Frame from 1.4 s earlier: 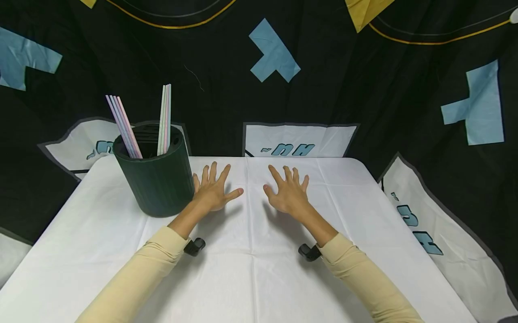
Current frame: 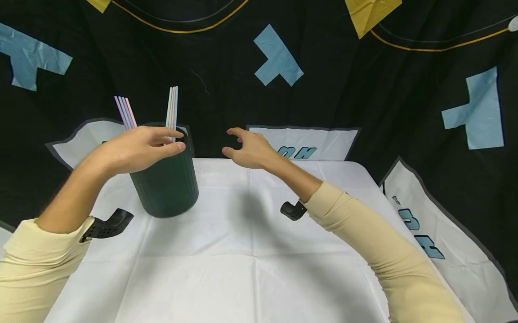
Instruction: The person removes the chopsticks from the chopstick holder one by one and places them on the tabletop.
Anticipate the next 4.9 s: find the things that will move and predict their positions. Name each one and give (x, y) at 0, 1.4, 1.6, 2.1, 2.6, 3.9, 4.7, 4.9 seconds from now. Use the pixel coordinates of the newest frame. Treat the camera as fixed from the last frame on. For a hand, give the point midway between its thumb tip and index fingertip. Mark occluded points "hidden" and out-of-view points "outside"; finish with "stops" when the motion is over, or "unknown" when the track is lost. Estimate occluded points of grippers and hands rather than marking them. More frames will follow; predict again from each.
dark green chopstick holder: (162, 176) (161, 172) (161, 172) (166, 173) (191, 176) (246, 178) stops
light blue chopstick: (175, 124) (175, 124) (175, 124) (175, 124) (175, 124) (175, 124) (175, 124) (270, 138)
left hand: (184, 142) (130, 136) (135, 135) (137, 140) (165, 142) (226, 145) stops
right hand: (227, 141) (184, 137) (185, 137) (189, 138) (216, 141) (274, 146) (278, 138) (275, 137)

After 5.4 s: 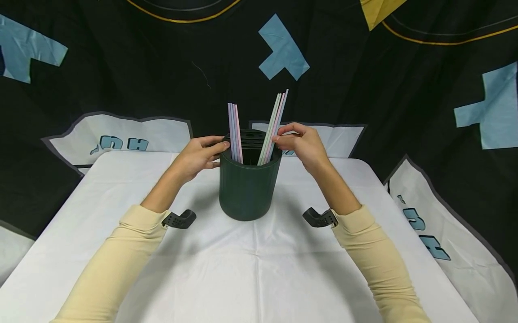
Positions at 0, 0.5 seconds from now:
light blue chopstick: (276, 134) (297, 93)
right hand: (277, 135) (301, 89)

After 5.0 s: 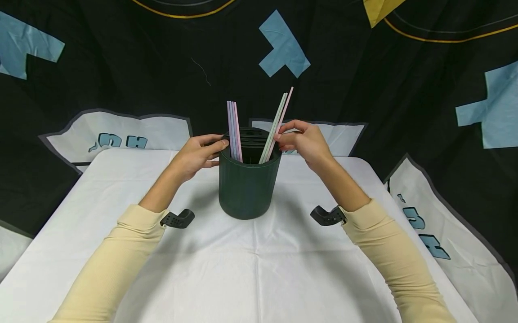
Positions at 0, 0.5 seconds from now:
pink chopstick: (278, 131) (294, 107)
right hand: (278, 134) (296, 105)

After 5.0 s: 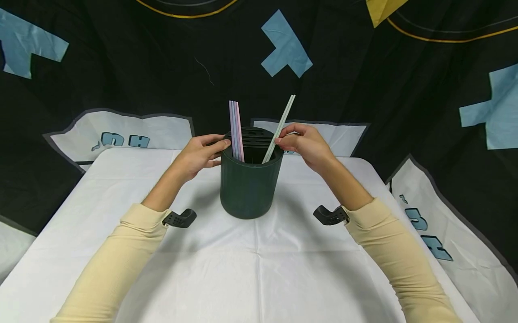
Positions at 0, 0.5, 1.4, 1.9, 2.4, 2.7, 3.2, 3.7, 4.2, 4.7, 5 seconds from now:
pale green chopstick: (279, 134) (284, 127) (335, 111) (339, 157) (335, 188) (333, 198) stops
right hand: (280, 138) (285, 129) (339, 101) (341, 145) (335, 176) (333, 183) (335, 187) (335, 186) (323, 152) (289, 131) (281, 136)

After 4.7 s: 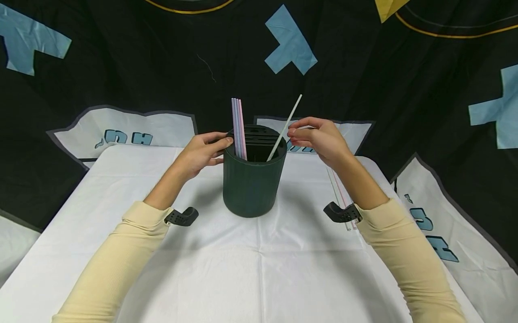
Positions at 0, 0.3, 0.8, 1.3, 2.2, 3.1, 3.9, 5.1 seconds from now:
pale green chopstick: (283, 131) (283, 132) (284, 130) (302, 117) (349, 139) (333, 192) (332, 199) (331, 198)
right hand: (292, 129) (285, 134) (284, 133) (306, 111) (351, 127) (333, 180) (333, 185) (271, 128)

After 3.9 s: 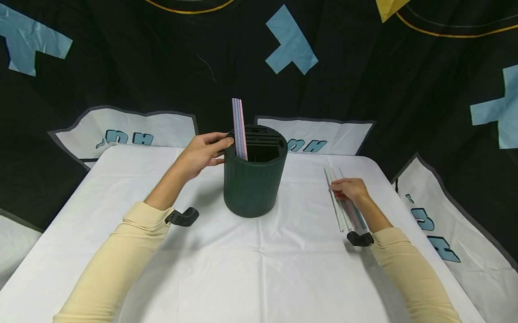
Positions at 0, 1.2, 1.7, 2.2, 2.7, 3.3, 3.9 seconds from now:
pink chopstick: (244, 134) (244, 134) (244, 134) (244, 134) (257, 125) (287, 109) (330, 118)
right hand: (334, 185) (272, 128) (247, 133) (244, 136) (258, 121) (295, 95) (339, 96)

